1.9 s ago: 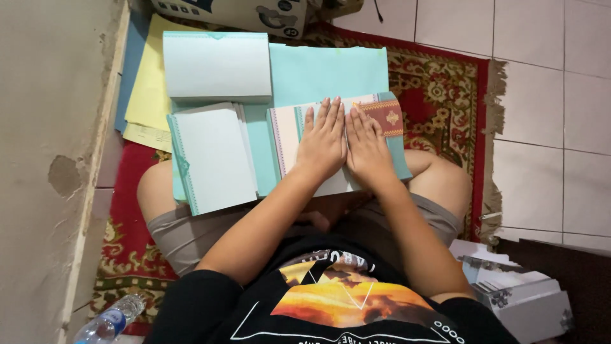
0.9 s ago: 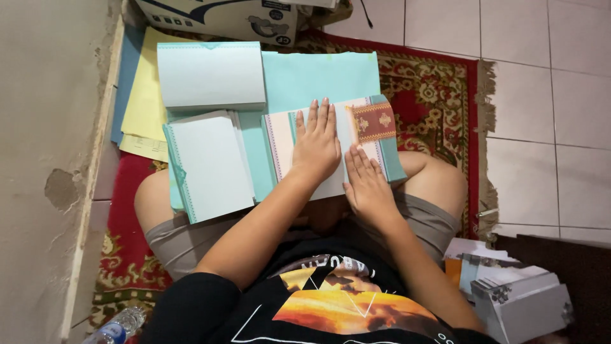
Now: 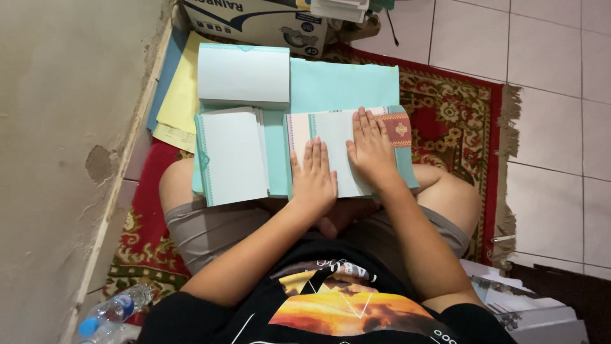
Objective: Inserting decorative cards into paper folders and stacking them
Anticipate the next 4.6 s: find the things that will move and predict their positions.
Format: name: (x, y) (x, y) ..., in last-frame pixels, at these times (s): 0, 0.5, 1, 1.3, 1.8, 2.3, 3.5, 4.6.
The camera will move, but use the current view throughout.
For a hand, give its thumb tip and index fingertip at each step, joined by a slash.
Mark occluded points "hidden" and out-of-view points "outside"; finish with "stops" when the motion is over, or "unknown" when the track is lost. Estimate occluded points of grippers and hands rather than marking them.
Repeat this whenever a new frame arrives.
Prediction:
teal-edged decorative folding card: (342, 155) (341, 156) (340, 156) (345, 155) (342, 157) (344, 156) (247, 164) (242, 162)
teal-edged decorative folding card: (394, 139) (394, 139) (394, 139) (394, 139) (394, 139) (394, 139) (394, 139) (347, 152)
left hand: (335, 172)/(323, 145) (337, 142)/(321, 116) (336, 142)/(322, 114) (337, 141)/(323, 114) (335, 140)/(327, 115) (345, 151)/(339, 124) (239, 212)/(243, 180) (374, 168)/(380, 156)
right hand: (348, 142)/(354, 115) (345, 151)/(357, 125) (340, 137)/(353, 112) (347, 172)/(362, 145) (342, 127)/(353, 102) (348, 168)/(355, 139) (346, 170)/(352, 142) (410, 172)/(415, 159)

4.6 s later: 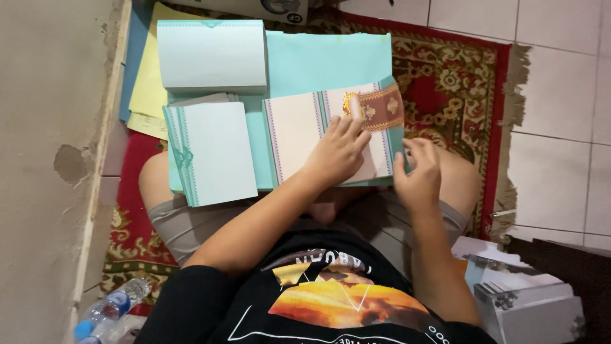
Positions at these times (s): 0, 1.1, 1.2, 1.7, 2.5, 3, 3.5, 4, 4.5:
left hand: (359, 151)/(365, 138) (369, 144)/(375, 120) (373, 150)/(373, 116) (376, 152)/(369, 104) (366, 142)/(364, 102) (363, 138)/(364, 102) stops
right hand: (398, 154)/(403, 140) (384, 167)/(378, 136) (382, 149)/(376, 120) (385, 153)/(382, 119) (388, 155)/(381, 120) (370, 131)/(376, 99) (369, 112)/(374, 82) (374, 156)/(382, 124) (372, 122)/(375, 94)

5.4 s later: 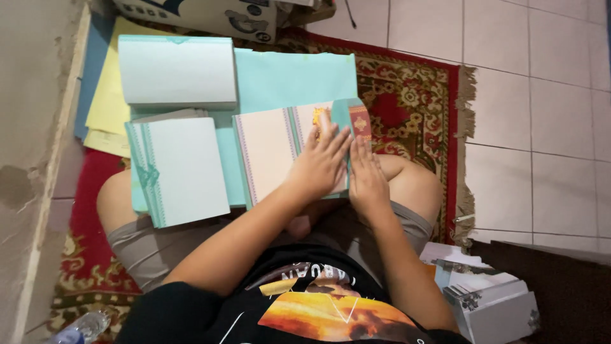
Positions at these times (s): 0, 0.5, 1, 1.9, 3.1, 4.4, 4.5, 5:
teal-edged decorative folding card: (298, 154) (301, 155) (310, 157) (300, 155) (304, 151) (303, 154) stops
left hand: (345, 163)/(352, 138) (338, 193)/(345, 164) (327, 189)/(335, 164) (318, 151)/(316, 124) (308, 141)/(300, 112) (303, 166)/(284, 136) (297, 181)/(281, 152) (294, 143)/(274, 115)
right hand: (353, 174)/(352, 143) (351, 182)/(366, 165) (360, 186)/(362, 177) (311, 194)/(317, 163) (309, 133)/(310, 103) (311, 149)/(316, 120) (311, 149)/(316, 119) (310, 155)/(317, 125)

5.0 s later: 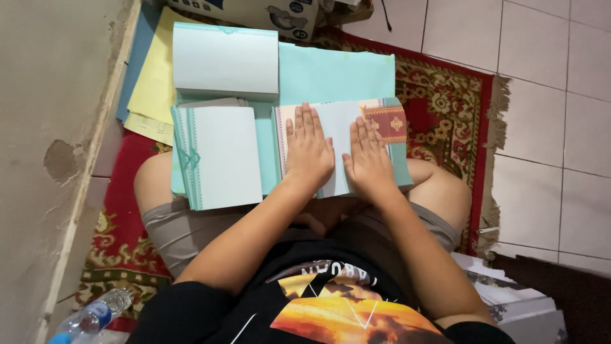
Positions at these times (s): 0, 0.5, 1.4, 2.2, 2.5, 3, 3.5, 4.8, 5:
teal-edged decorative folding card: (334, 150) (334, 150) (336, 150) (339, 150) (342, 149) (343, 160) (236, 155) (212, 153) (212, 153)
teal-edged decorative folding card: (386, 131) (386, 131) (386, 131) (386, 131) (386, 131) (386, 131) (386, 131) (335, 146) (337, 147)
left hand: (331, 140)/(314, 112) (331, 139)/(315, 111) (333, 140)/(318, 113) (338, 148)/(322, 118) (340, 205)/(338, 152) (327, 203)/(336, 190) (242, 214)/(219, 167) (388, 160)/(397, 147) (382, 152)/(391, 142)
right hand: (344, 154)/(353, 125) (337, 149)/(350, 119) (340, 144)/(353, 115) (340, 136)/(354, 109) (349, 122)/(354, 103) (367, 171)/(376, 142) (262, 163)/(273, 121) (399, 170)/(411, 156) (396, 172)/(412, 155)

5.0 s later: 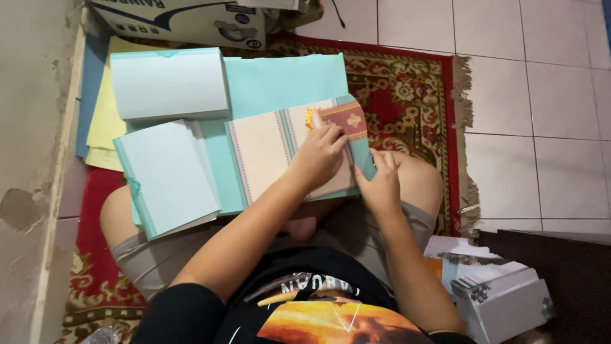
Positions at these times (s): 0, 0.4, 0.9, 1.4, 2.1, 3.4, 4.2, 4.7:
left hand: (339, 150)/(346, 139) (331, 138)/(344, 114) (340, 139)/(331, 127) (330, 138)/(325, 114) stops
right hand: (356, 168)/(369, 149) (354, 175)/(353, 152) (341, 177)/(342, 162) (343, 151)/(335, 119) (337, 147)/(337, 117) (337, 132)/(329, 105) (338, 129)/(331, 101) (356, 194)/(351, 167)

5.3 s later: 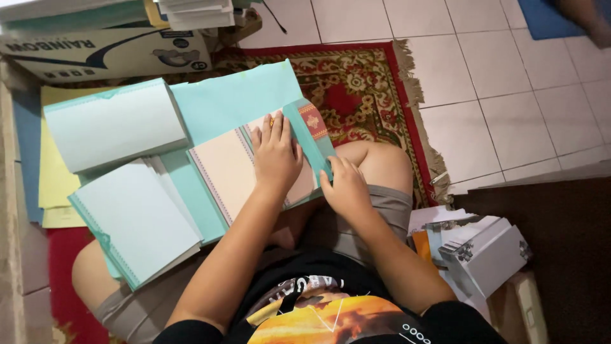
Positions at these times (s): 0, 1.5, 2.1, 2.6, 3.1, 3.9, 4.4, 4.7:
left hand: (295, 144)/(287, 119) (274, 142)/(267, 116) (264, 138)/(252, 115) (262, 136)/(252, 115) (261, 136)/(252, 116) (256, 132)/(240, 110) (261, 188)/(235, 166) (248, 152)/(218, 136)
right hand: (321, 173)/(327, 160) (288, 196)/(281, 170) (279, 158)/(267, 132) (277, 155)/(264, 128) (289, 183)/(279, 154) (274, 161)/(261, 132) (267, 159)/(261, 131) (271, 167)/(267, 139)

